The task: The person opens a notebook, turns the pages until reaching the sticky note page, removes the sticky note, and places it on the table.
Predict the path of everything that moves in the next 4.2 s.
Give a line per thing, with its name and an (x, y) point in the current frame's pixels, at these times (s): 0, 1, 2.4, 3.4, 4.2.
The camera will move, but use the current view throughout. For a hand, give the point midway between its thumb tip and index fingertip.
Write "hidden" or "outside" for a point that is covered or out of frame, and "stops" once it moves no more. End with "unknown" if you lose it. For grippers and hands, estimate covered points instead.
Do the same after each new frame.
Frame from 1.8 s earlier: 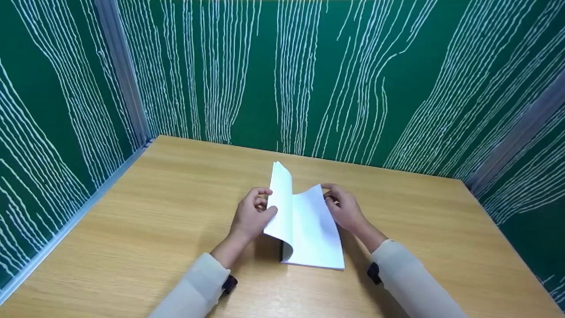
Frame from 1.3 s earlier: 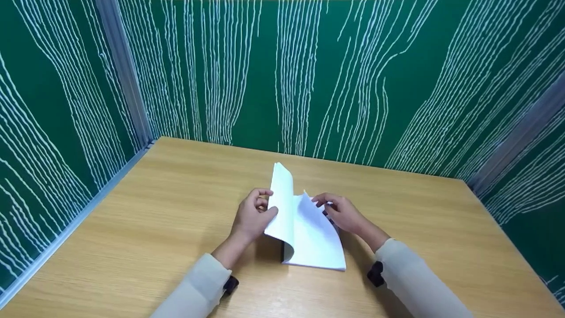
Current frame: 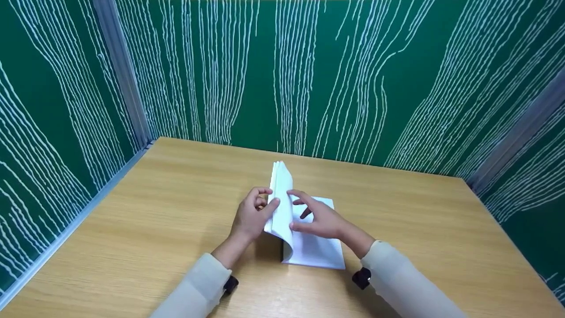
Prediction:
right hand: (301, 207) (329, 206) (333, 207) stops

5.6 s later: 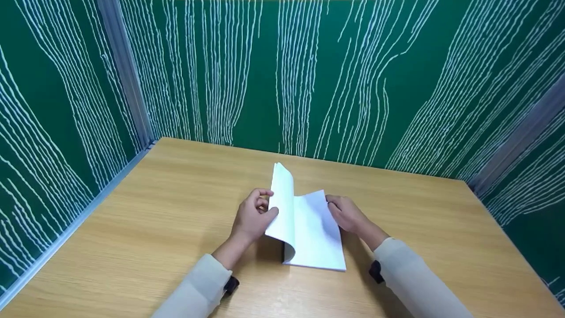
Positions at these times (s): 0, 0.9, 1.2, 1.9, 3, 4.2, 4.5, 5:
right hand: (337, 198) (318, 207) (313, 205) (303, 205) (333, 206) stops

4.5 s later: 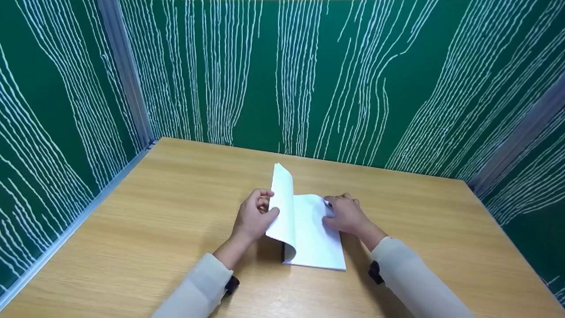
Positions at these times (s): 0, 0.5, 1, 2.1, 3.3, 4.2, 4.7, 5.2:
right hand: (333, 207) (334, 207) (335, 207) (341, 200) (336, 196) (319, 204) (310, 206) (303, 206)

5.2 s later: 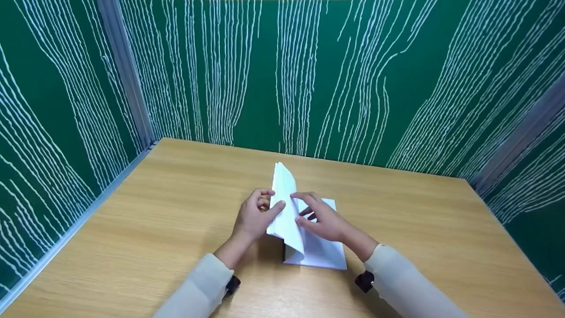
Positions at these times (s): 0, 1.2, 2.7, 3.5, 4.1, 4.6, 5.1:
right hand: (304, 206) (306, 205) (334, 209) stops

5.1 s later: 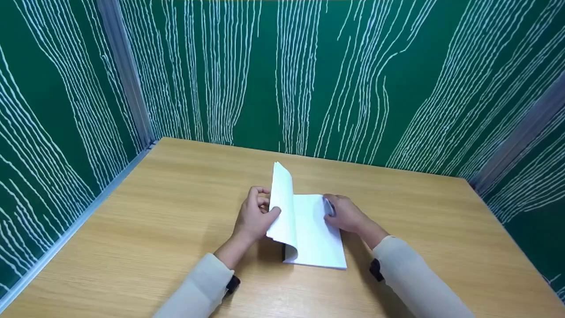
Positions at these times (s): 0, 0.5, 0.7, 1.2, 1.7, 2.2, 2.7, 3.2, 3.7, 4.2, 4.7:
right hand: (334, 204) (334, 204) (333, 202) (335, 201) (338, 200) (334, 209) (334, 200) (335, 198) (330, 199) (321, 206) (310, 211)

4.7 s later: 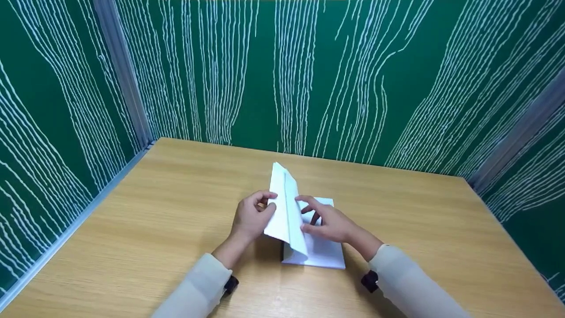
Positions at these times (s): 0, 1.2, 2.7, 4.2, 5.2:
right hand: (309, 211) (301, 205) (331, 205) (331, 204) (339, 201)

